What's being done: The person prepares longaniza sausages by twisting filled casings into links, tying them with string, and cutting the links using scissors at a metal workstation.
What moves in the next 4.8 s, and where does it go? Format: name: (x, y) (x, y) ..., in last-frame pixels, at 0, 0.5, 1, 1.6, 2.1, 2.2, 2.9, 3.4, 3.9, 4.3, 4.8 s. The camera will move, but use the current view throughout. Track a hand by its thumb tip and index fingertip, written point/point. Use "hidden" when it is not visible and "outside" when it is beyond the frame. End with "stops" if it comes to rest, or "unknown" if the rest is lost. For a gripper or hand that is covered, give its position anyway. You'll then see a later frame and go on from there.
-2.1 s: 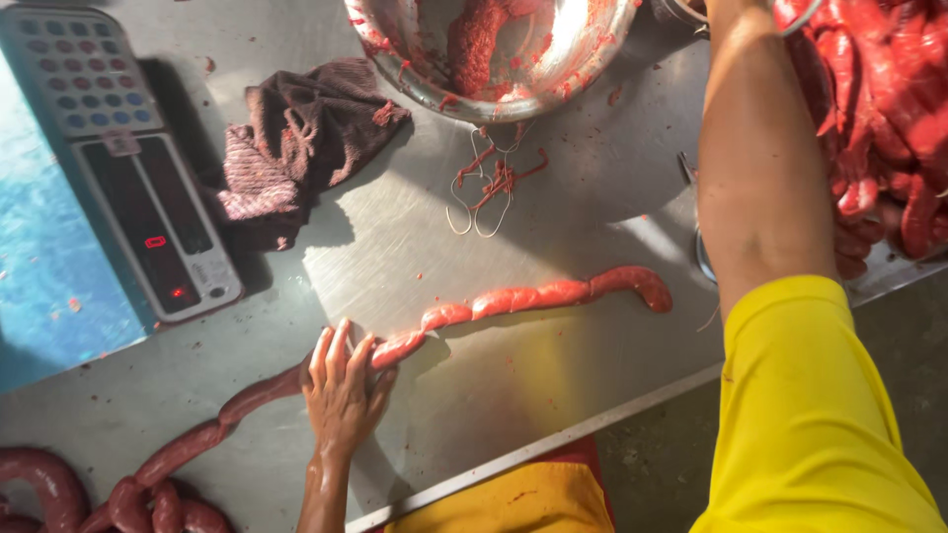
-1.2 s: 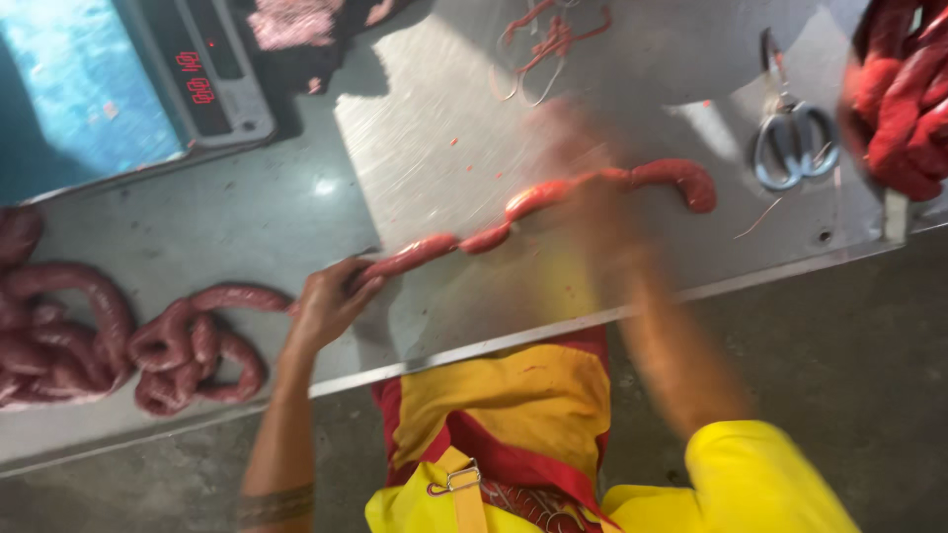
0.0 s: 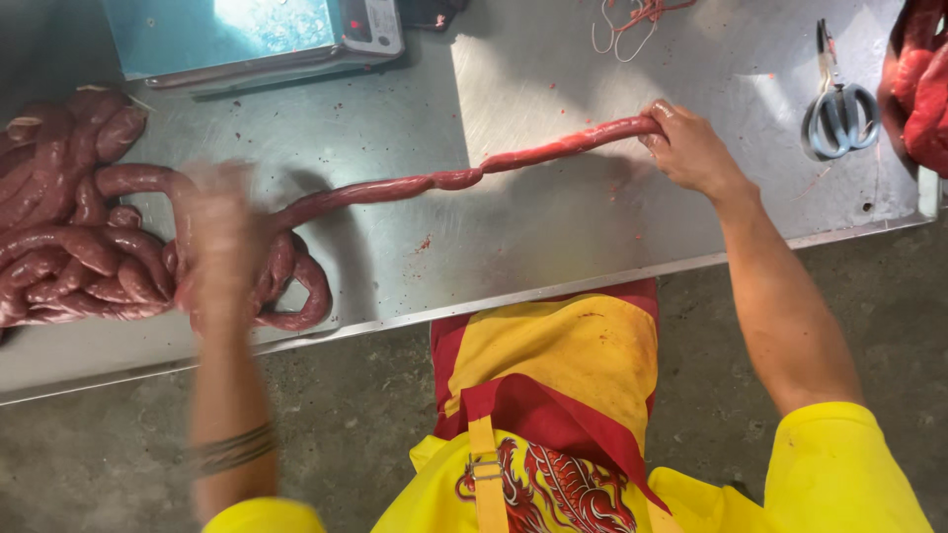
long filled sausage casing: (318, 204) (372, 221) (378, 225) (388, 232) (397, 223) (392, 240) (402, 213) (417, 190) (415, 196) (404, 195) (416, 190)
left hand: (280, 212)/(243, 174) (392, 190)/(413, 191) (368, 221)/(364, 228) (370, 225)/(371, 232) (371, 229)/(356, 215) (448, 211)/(431, 174) (458, 168)/(462, 153) (587, 193)/(598, 130) (586, 226)/(609, 155) (576, 237)/(599, 145) (578, 240)/(608, 163)
right hand: (646, 137)/(646, 126) (644, 166)/(633, 148) (558, 131)/(565, 92) (484, 155)/(483, 96) (588, 130)/(588, 107) (466, 174)/(469, 134) (589, 153)/(605, 115) (625, 190)/(615, 192) (606, 203)/(599, 203) (608, 198)/(625, 188) (608, 209)/(607, 207)

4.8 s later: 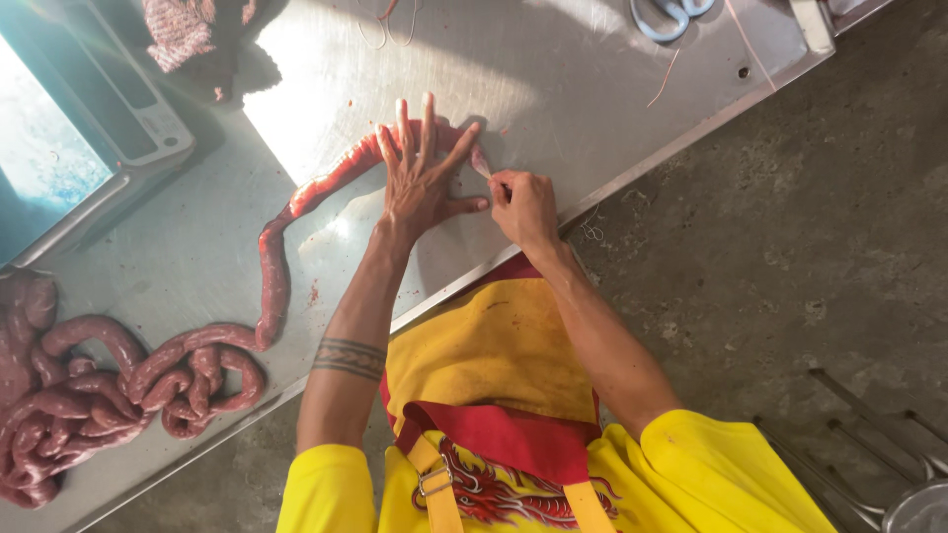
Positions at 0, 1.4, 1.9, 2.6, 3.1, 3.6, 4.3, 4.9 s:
long filled sausage casing: (273, 266) (285, 272) (271, 278) (287, 278) (294, 278) (294, 278) (296, 284) (293, 276)
white tying string: (749, 47) (515, 326) (486, 250) (481, 244) (524, 196) (470, 255) (508, 231) (457, 260)
left hand: (486, 218)/(477, 129) (539, 318)/(552, 287) (451, 174)/(450, 162) (488, 203)/(476, 207) (410, 246)/(415, 239) (444, 232)/(434, 215) (455, 232)/(449, 241) (446, 264)/(425, 233)
right hand: (493, 180)/(493, 178) (565, 322)/(547, 316) (578, 311)/(564, 301) (524, 257)/(514, 248) (590, 228)/(584, 232) (537, 263)/(524, 268) (617, 222)/(603, 221) (536, 293)/(515, 284)

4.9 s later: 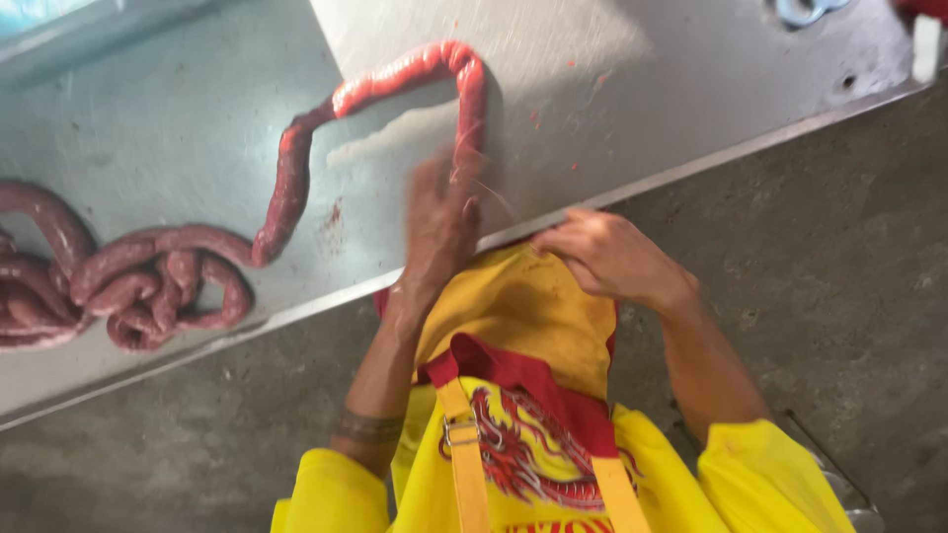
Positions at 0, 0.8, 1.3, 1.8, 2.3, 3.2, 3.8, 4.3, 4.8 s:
long filled sausage casing: (289, 185) (291, 194) (293, 204) (298, 187) (295, 189) (301, 182) (288, 195) (302, 191) (303, 186)
blue-handled scissors: (807, 9) (807, 9) (807, 9) (807, 9) (807, 9) (598, 168) (498, 243) (687, 143) outside
white tying string: (501, 200) (539, 161) (550, 186) (503, 158) (507, 189) (670, 102) stops
left hand: (464, 207)/(450, 166) (461, 174)/(469, 183) (469, 185)/(457, 190) (499, 236)/(506, 224) (476, 186)/(472, 181) (467, 194)/(463, 192) (450, 194)/(450, 194) (459, 96)/(455, 62) (337, 202)/(293, 191)
right hand: (562, 252)/(543, 239) (636, 164)/(618, 167) (636, 197)/(623, 197) (554, 188)/(535, 154) (582, 212)/(563, 191) unknown

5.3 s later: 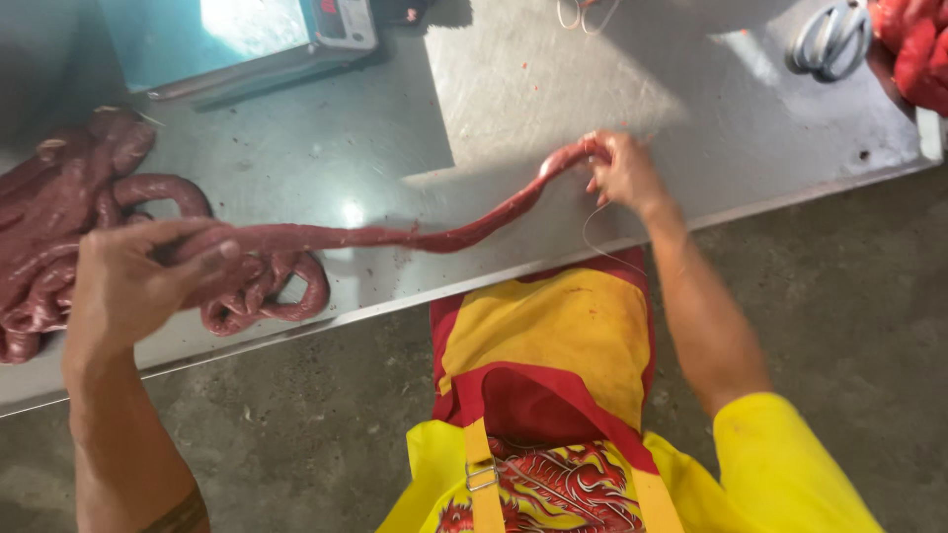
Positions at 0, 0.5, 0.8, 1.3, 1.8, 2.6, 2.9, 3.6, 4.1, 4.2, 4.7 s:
long filled sausage casing: (318, 237) (368, 245) (379, 247) (392, 244) (407, 230) (404, 231) (412, 236) (459, 213) (457, 214) (454, 214) (441, 228)
white tying string: (588, 234) (588, 234) (588, 234) (588, 234) (588, 234) (588, 234) (588, 234) (588, 234) (683, 195) (686, 244) (665, 231)
left hand: (230, 248)/(222, 220) (408, 240)/(383, 210) (401, 249)/(395, 229) (406, 258)/(404, 241) (450, 251)/(420, 211) (472, 192)/(465, 171) (478, 201)/(474, 174) (597, 165)/(616, 112) (596, 137)/(600, 102) (598, 140)/(601, 103) (594, 131)/(601, 105)
right hand: (590, 166)/(582, 149) (753, 128)/(755, 107) (393, 255)/(380, 208) (557, 156)/(572, 109) (531, 149)/(530, 106) (578, 137)/(578, 101) (475, 188)/(470, 143) (680, 148)/(700, 116) (748, 286)/(759, 270) (763, 345)/(753, 334) (775, 355)/(771, 346)

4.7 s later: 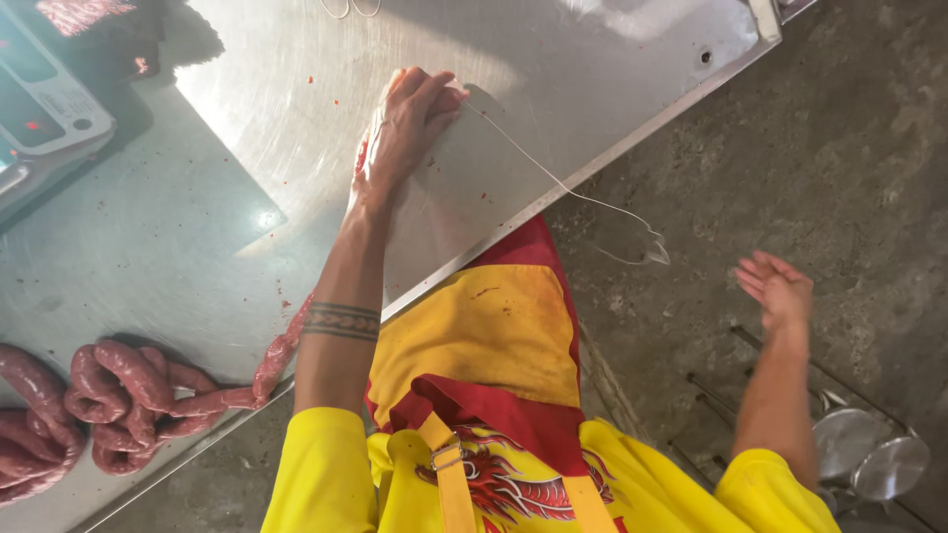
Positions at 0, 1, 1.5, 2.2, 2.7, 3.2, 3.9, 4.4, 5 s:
long filled sausage casing: (304, 317) (311, 306) (278, 359) (322, 286) (327, 298) (296, 329) (305, 321) (308, 308) (287, 331)
white tying string: (570, 191) (595, 191) (554, 175) (626, 177) (602, 194) (575, 213) (517, 141) (550, 231) (574, 218)
left hand: (454, 108)/(449, 75) (467, 101)/(456, 73) (456, 118)/(440, 52) (465, 100)/(454, 56) (451, 109)/(428, 51) (436, 121)/(454, 85) (419, 142)/(395, 72) (420, 127)/(410, 91) (421, 144)/(440, 126)
right hand: (739, 257)/(735, 246) (701, 300)/(688, 294) (749, 242)/(751, 236) (792, 269)/(784, 258) (493, 106)/(492, 42) (708, 327)/(695, 321) (539, 105)/(559, 69) (699, 336)/(685, 327) (712, 335)/(692, 317)

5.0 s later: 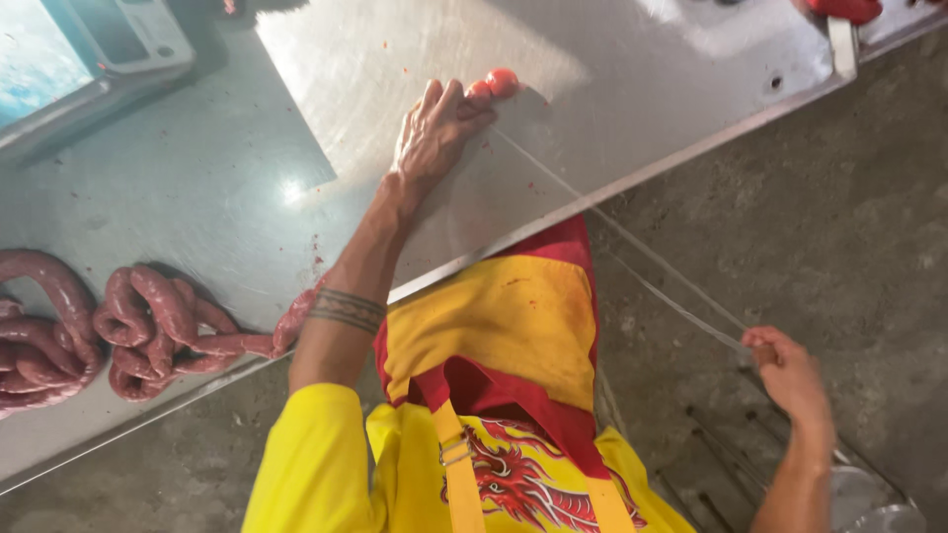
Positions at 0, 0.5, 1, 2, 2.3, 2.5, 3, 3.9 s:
long filled sausage casing: (311, 296) (316, 303) (329, 293) (325, 290) (306, 299) (304, 302) (326, 223) (336, 213)
white tying string: (615, 225) (664, 153) (457, 246) (371, 267) (493, 266) (500, 276) stops
left hand: (469, 133)/(490, 118) (463, 158)/(483, 108) (445, 145)/(434, 126) (434, 157)/(419, 130) (444, 174)/(459, 154) (438, 217)/(444, 186) (438, 173)/(396, 123) (453, 107)/(428, 55)
right hand: (721, 363)/(703, 343) (818, 196)/(860, 160) (580, 318)/(581, 287) (526, 312)/(526, 254) (712, 405)/(696, 386) (666, 285)/(677, 257) (571, 81)/(586, 17) (479, 139)/(469, 95)

